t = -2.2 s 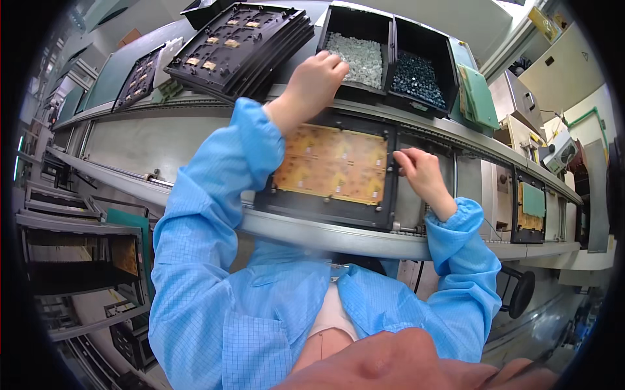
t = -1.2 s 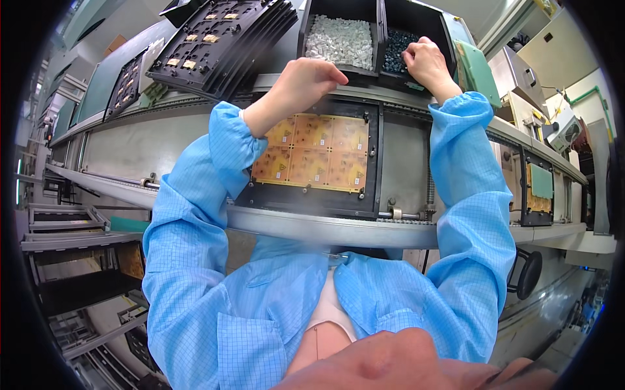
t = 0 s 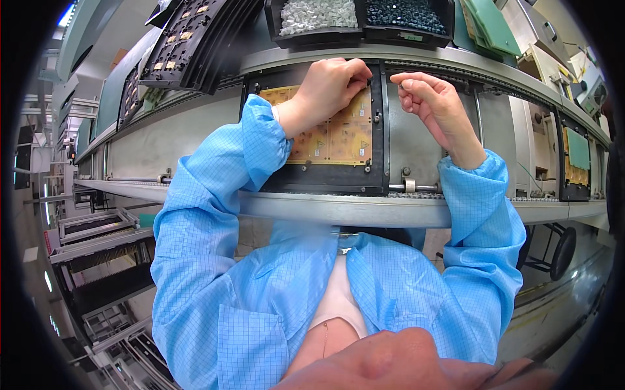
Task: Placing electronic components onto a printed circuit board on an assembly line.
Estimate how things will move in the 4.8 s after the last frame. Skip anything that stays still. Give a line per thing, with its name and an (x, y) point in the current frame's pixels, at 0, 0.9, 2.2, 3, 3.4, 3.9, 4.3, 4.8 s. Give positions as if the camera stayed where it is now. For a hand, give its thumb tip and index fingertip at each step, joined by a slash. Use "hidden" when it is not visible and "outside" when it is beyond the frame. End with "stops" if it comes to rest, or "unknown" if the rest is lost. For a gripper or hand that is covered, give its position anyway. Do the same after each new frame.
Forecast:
small white connector: hidden hidden (288, 59) (269, 74) (270, 73) (279, 77) (302, 92) (337, 99)
small dark capacitor: (400, 85) (399, 82) (373, 85) (377, 86) (376, 85) (369, 89) stops
left hand: (363, 82)/(365, 75) (337, 12)/(337, 6) (323, 56)/(326, 45) (310, 71)/(314, 63) (310, 71)/(315, 66) (310, 77)/(318, 70) (322, 100)/(325, 95) (347, 105)/(348, 99)
right hand: (405, 82)/(393, 77) (411, 87)/(401, 79) (397, 86)/(400, 83) (402, 84)/(411, 83) (400, 83)/(412, 85) (395, 16)/(402, 10) outside (382, 3)/outside

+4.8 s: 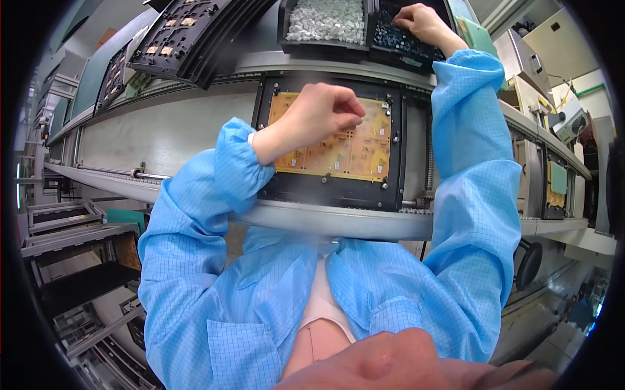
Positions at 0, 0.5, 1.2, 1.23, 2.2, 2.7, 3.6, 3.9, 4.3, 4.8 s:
small white connector: (363, 118) (372, 127) (383, 138) (383, 138) (396, 138) stops
small dark capacitor: hidden hidden hidden hidden (412, 151) (402, 153) (400, 142) stops
left hand: (356, 121)/(357, 115) (373, 129)/(375, 126) (376, 135)/(374, 131) (376, 135)/(374, 131) (333, 23)/(333, 25) (329, 24)/(334, 24) (328, 64)/(327, 59) (331, 73)/(335, 71) (347, 100)/(354, 95) (340, 101)/(344, 96)
right hand: (395, 21)/(394, 18) (403, 17)/(402, 15) (416, 76)/(414, 70) (416, 79)/(414, 72) (420, 154)/(412, 144) (413, 157)/(408, 148) (412, 146)/(415, 134) (417, 121)/(421, 111) (394, 14)/(401, 11) (384, 17)/(388, 16)

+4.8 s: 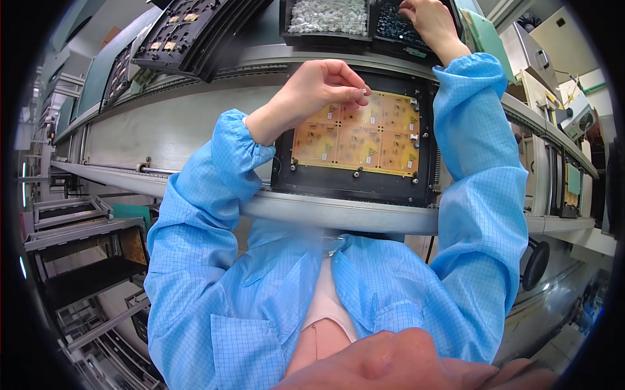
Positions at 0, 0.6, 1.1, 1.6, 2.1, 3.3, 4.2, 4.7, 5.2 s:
small white connector: (367, 92) (387, 95) stops
small dark capacitor: hidden (425, 92) (427, 97) (426, 93) (428, 88) (401, 98) (389, 98) (390, 99) (394, 104)
left hand: (362, 96)/(365, 91) (378, 94)/(381, 85) (374, 92)/(374, 86) outside outside (352, 17)/(352, 17) (356, 4)/(353, 3) outside (347, 5)/(346, 4)
right hand: (403, 12)/(407, 11) (421, 85)/(417, 84) (423, 91)/(416, 90) (425, 93)/(419, 93) (425, 93)/(420, 93) (418, 103)/(410, 102) (414, 101)/(418, 100) (416, 99)/(422, 98) (420, 72)/(425, 71)

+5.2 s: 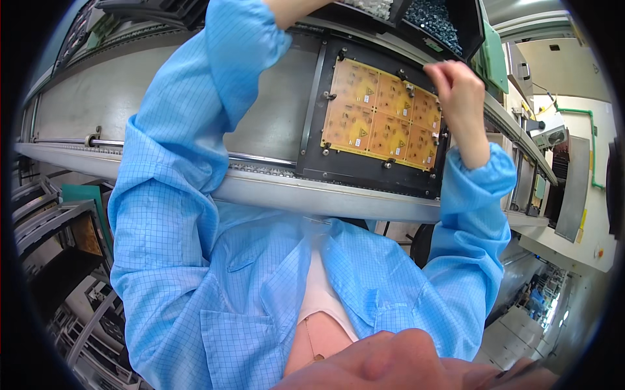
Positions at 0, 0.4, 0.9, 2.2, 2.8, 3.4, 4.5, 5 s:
small white connector: hidden (389, 57) (400, 117) (435, 108) (435, 105) hidden hidden hidden
left hand: outside (379, 60)/(387, 52) (379, 108)/(383, 104) (387, 108)/(392, 104) (390, 110)/(399, 108) (390, 108)/(400, 105) (385, 109)/(384, 103) (389, 109)/(385, 104)
right hand: (429, 67)/(433, 66) (424, 24)/(423, 17) (424, 67)/(419, 57) (436, 107)/(432, 96) (434, 106)/(430, 95) (432, 107)/(428, 96) (436, 109)/(432, 98) (435, 112)/(432, 101)

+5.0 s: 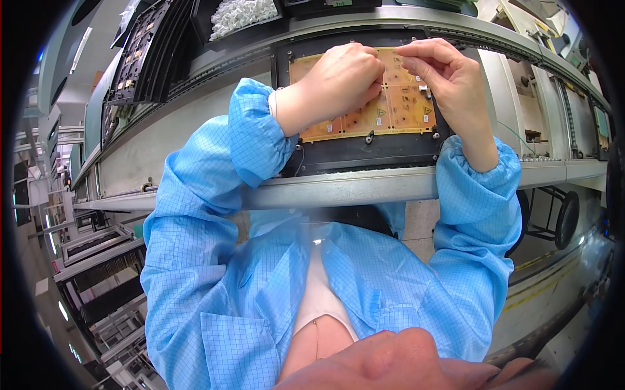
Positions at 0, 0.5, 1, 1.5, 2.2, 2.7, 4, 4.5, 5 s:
small white connector: hidden (388, 87) (348, 89) stops
small white connector: hidden hidden hidden hidden hidden hidden hidden (269, 105) (285, 67)
small dark capacitor: (400, 56) (400, 58) (412, 61) (416, 88) (393, 89) (391, 89) (353, 96) stops
left hand: (375, 83)/(370, 78) (377, 84)/(372, 80) (333, 30)/(332, 27) outside (317, 70)/(317, 65) (320, 88)/(321, 81) (330, 122)/(335, 120) (272, 112)/(279, 104) (290, 68)/(293, 64)
right hand: (409, 60)/(400, 51) (409, 62)/(399, 53) (425, 66)/(418, 66) (437, 90)/(425, 82) (430, 95)/(424, 88) (432, 97)/(429, 82) (437, 31)/(435, 23) outside outside

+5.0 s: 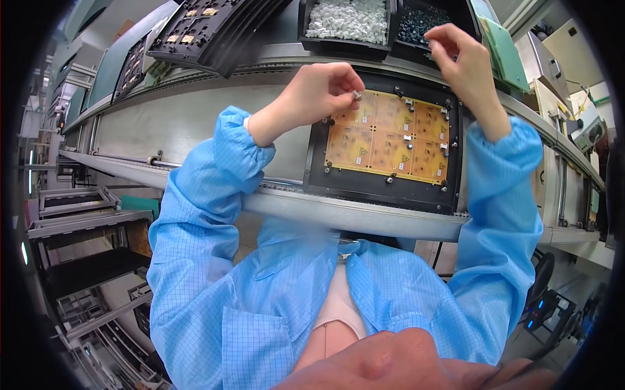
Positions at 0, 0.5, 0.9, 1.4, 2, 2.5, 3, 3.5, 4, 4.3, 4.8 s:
small white connector: (356, 95) (368, 84) (390, 98) hidden hidden (372, 92) stops
small dark capacitor: (428, 40) (398, 93) (388, 98) (400, 91) (397, 89) (407, 90) (405, 96) (395, 99) stops
left hand: (353, 96)/(356, 92) (362, 87)/(371, 82) (379, 97)/(386, 94) (365, 88)/(373, 85) (362, 99)/(369, 95) (350, 36)/(350, 33) (356, 24)/(353, 20) (352, 15)/(355, 14) (343, 20)/(346, 16) (343, 22)/(345, 18) (340, 40)/(344, 35)
right hand: (434, 41)/(430, 34) (407, 97)/(402, 88) (398, 102)/(391, 92) (406, 95)/(399, 87) (404, 95)/(398, 86) (410, 96)/(405, 86) (413, 97)/(405, 92) (398, 95)/(403, 95) (401, 96)/(408, 94) (401, 96)/(410, 97) (401, 95)/(409, 99)

